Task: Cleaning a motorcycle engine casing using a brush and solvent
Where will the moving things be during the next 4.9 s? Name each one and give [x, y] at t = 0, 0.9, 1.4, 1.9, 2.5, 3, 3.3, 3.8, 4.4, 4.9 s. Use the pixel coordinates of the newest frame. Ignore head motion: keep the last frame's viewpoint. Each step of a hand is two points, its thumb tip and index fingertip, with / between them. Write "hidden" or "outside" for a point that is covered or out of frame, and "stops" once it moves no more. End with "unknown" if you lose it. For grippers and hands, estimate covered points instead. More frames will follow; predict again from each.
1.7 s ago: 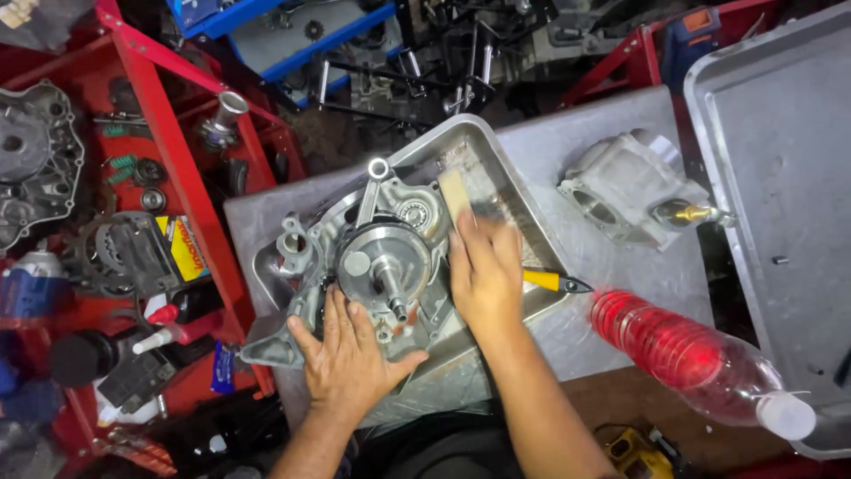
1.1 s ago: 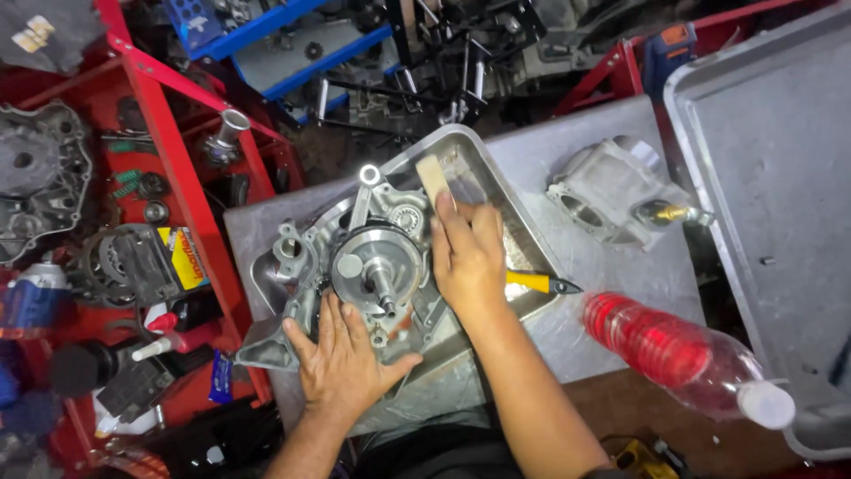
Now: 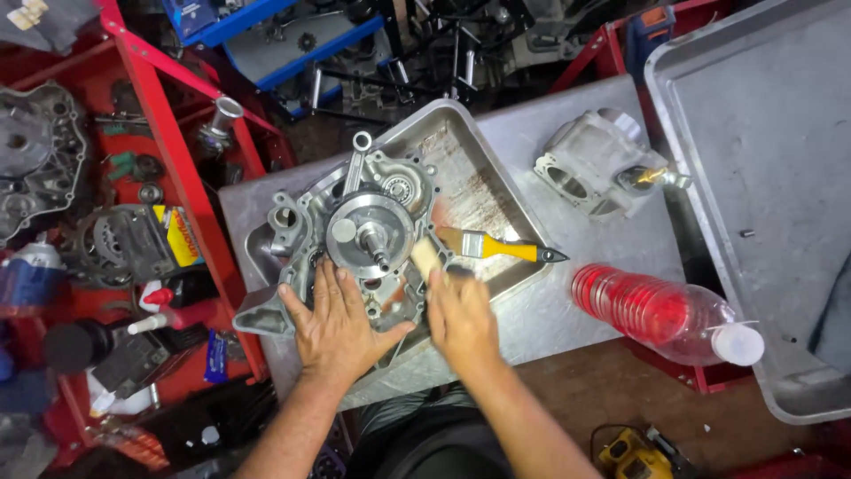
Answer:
flat beige abrasive stick: [429, 263] [418, 275] [448, 253] [413, 320] [489, 268] [489, 268] [489, 268] [479, 277] [491, 189] [491, 189]
plastic bottle of red solvent: [662, 314] [662, 314] [662, 314] [662, 314] [662, 314] [647, 311] [636, 368] outside outside outside
yellow-handled paintbrush: [497, 247] [497, 247] [497, 247] [497, 247] [497, 247] [497, 247] [497, 247] [497, 247] [489, 249] [479, 314]
left hand: [406, 321]/[341, 267] [409, 312]/[342, 263] [381, 301]/[341, 264] [365, 298]/[339, 263] [379, 308]/[348, 270] [406, 341]/[405, 321] [423, 372]/[411, 335] outside/[370, 450] outside outside/[406, 473]
right hand: [431, 287]/[430, 266] [417, 290]/[425, 266] [437, 287]/[445, 266] [413, 345]/[414, 325] [555, 336]/[576, 319] [606, 326]/[672, 278] [604, 377]/[648, 304] [507, 306]/[506, 278] [516, 271]/[516, 247] [538, 324]/[531, 313]

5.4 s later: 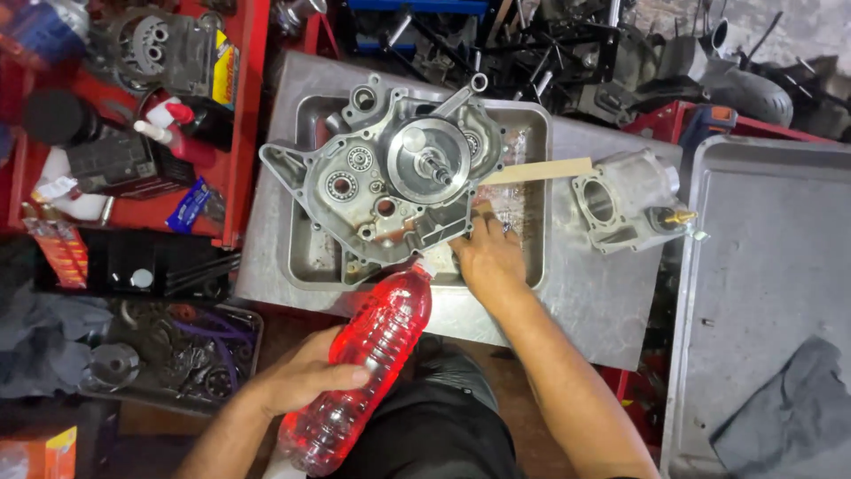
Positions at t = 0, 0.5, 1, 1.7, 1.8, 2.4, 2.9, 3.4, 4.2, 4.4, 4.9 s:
plastic bottle of red solvent: [360, 366] [313, 340] [315, 332] [344, 326] [347, 325] [376, 308] [405, 292] [436, 255] [457, 250] [460, 268] [447, 291]
yellow-handled paintbrush: [483, 256] [476, 256] [505, 254] [491, 255] [515, 244] [518, 218] [529, 216] [536, 142] [547, 138] [572, 149] [510, 180]
left hand: [366, 377]/[380, 359] [326, 355]/[340, 345] [329, 349]/[341, 333] [357, 343]/[364, 336] [361, 341]/[364, 332] [382, 325]/[383, 314] [412, 312]/[409, 300] [440, 277]/[446, 280] [461, 270]/[474, 268] [467, 285]/[470, 293] [448, 311]/[451, 311]
right hand: [461, 254]/[457, 242] [495, 268]/[498, 254] [486, 264]/[495, 256] [482, 257]/[492, 255] [495, 247]/[505, 247] [498, 222]/[503, 220] [516, 209]/[521, 212] [526, 147]/[539, 146] [536, 144]/[542, 140] [554, 159]/[563, 156] [504, 179]/[506, 176]

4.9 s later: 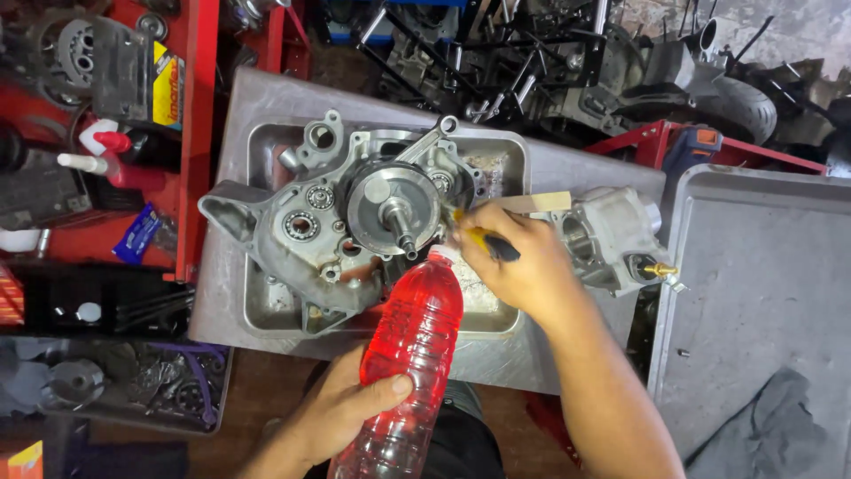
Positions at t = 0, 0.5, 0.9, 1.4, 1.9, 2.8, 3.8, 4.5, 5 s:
plastic bottle of red solvent: [403, 369] [389, 389] [393, 393] [419, 385] [355, 413] [230, 368] [162, 335] [191, 342] [207, 368]
yellow-handled paintbrush: [475, 233] [499, 202] [497, 210] [484, 195] [439, 296] [294, 216] [265, 101] [324, 164] [339, 232]
left hand: [405, 384]/[412, 375] [395, 400]/[405, 388] [399, 402]/[405, 389] [425, 392]/[431, 373] [357, 418]/[370, 405] [223, 375]/[260, 356] [147, 346]/[201, 331] [181, 358]/[215, 346] [199, 385]/[235, 367]
right hand: [467, 236]/[470, 231] [474, 213]/[489, 203] [478, 212]/[482, 203] [474, 205]/[481, 199] [426, 298]/[434, 308] [285, 210]/[281, 200] [258, 114]/[262, 97] [304, 190]/[306, 180] [320, 242]/[318, 231]

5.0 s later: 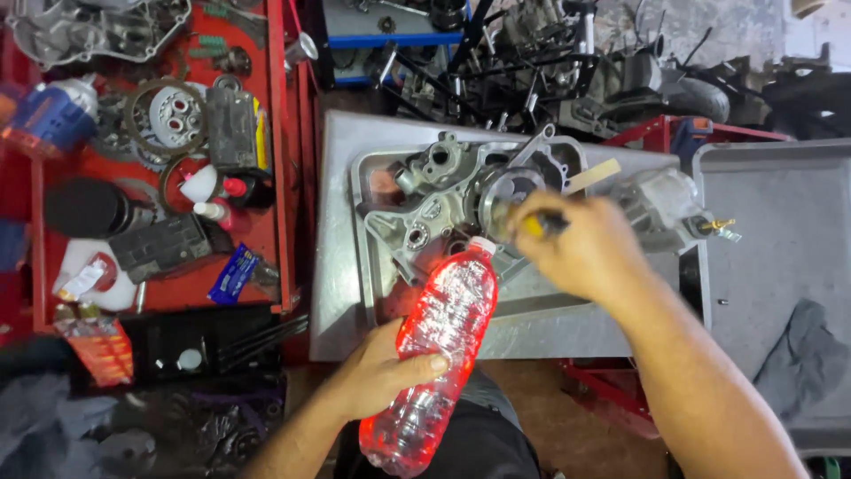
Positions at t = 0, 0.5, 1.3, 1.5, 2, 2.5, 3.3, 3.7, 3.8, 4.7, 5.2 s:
plastic bottle of red solvent: [431, 357] [371, 387] [333, 408] [334, 411] [340, 410] [368, 408] [358, 409] [361, 416] [361, 416] [360, 427] [345, 415]
yellow-handled paintbrush: [529, 224] [439, 228] [416, 293] [436, 264] [444, 266] [444, 261] [461, 269] [464, 272] [465, 289] [466, 335] [454, 323]
left hand: [441, 367]/[444, 355] [379, 397]/[387, 376] [340, 418]/[347, 400] [341, 422]/[345, 402] [348, 421]/[353, 403] [379, 419]/[376, 407] [367, 420]/[363, 406] [371, 428]/[362, 411] [373, 427]/[364, 411] [370, 440]/[362, 417] [351, 426]/[346, 406]
right hand: [514, 234]/[508, 227] [429, 234]/[427, 232] [409, 299]/[409, 297] [425, 279]/[428, 273] [432, 263]/[436, 262] [440, 270]/[444, 265] [452, 279]/[453, 270] [460, 277]/[466, 275] [457, 288]/[460, 276] [456, 349]/[460, 346] [449, 338]/[451, 329]

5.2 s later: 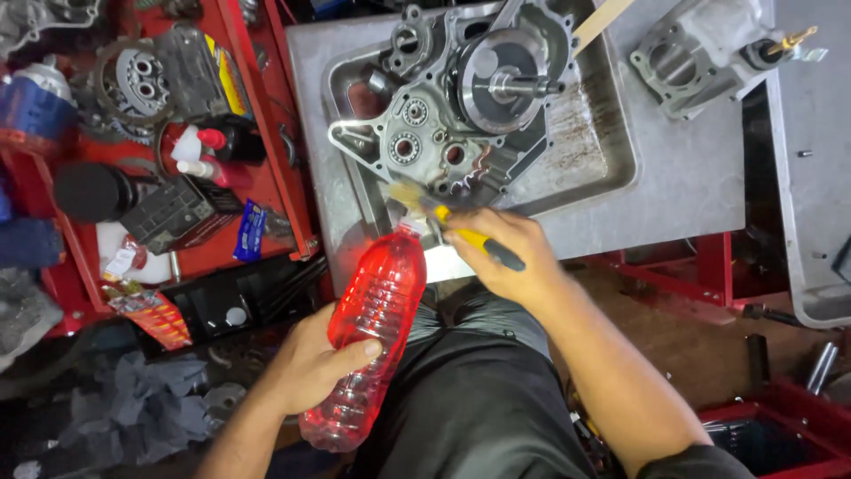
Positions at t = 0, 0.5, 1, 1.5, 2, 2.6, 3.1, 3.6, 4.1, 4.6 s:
plastic bottle of red solvent: [367, 338] [348, 335] [381, 342] [377, 348] [399, 341] [434, 319] [392, 333] [369, 330] [354, 317] [352, 310]
yellow-handled paintbrush: [455, 224] [440, 181] [517, 225] [501, 244] [567, 192] [576, 196] [483, 180] [443, 156] [437, 145] [449, 120]
left hand: [372, 346]/[369, 330] [353, 343]/[351, 326] [394, 351]/[391, 326] [391, 360]/[380, 345] [413, 351]/[405, 329] [446, 330]/[431, 315] [406, 344]/[397, 326] [383, 335]/[370, 320] [363, 323]/[354, 307] [362, 316]/[357, 300]
right hand: [452, 241]/[453, 231] [426, 205]/[428, 192] [500, 233]/[502, 225] [492, 259]/[492, 248] [553, 205]/[559, 198] [567, 210]/[565, 210] [486, 193]/[485, 182] [444, 167]/[440, 158] [435, 159]/[433, 151] [434, 139]/[430, 131]

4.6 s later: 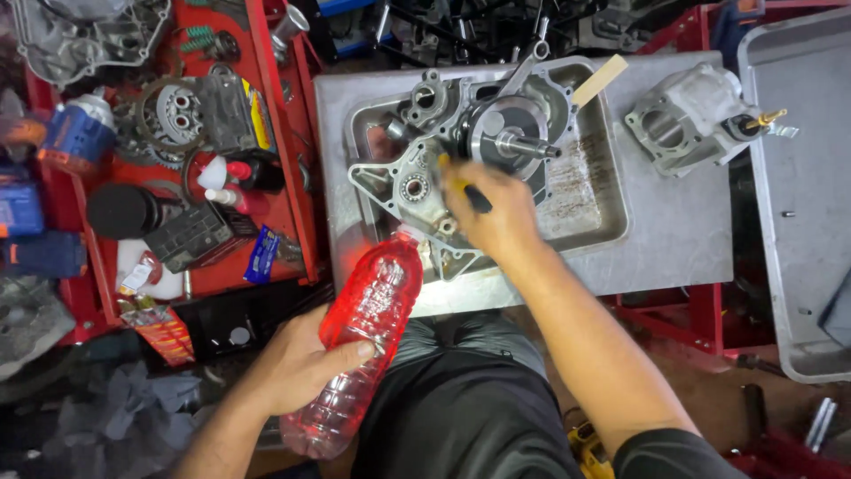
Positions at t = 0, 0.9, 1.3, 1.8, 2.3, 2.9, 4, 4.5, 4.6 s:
plastic bottle of red solvent: [355, 346] [380, 355] [390, 344] [461, 297] [509, 310] [506, 371] [382, 387] [374, 375] [373, 374]
yellow-handled paintbrush: [455, 177] [475, 221] [536, 199] [589, 94] [593, 107] [567, 255] [441, 218] [486, 213] [484, 215]
left hand: [364, 352]/[360, 336] [394, 361]/[394, 342] [406, 347]/[401, 331] [476, 312]/[462, 297] [526, 316]/[505, 312] [522, 372]/[506, 367] [396, 389]/[390, 374] [387, 379]/[383, 365] [384, 377]/[380, 363]
right hand: [440, 193]/[437, 186] [469, 224]/[473, 229] [531, 207]/[528, 196] [584, 103]/[583, 94] [589, 119]/[584, 106] [571, 259]/[571, 260] [446, 224]/[443, 215] [477, 224]/[475, 212] [485, 219]/[482, 205]

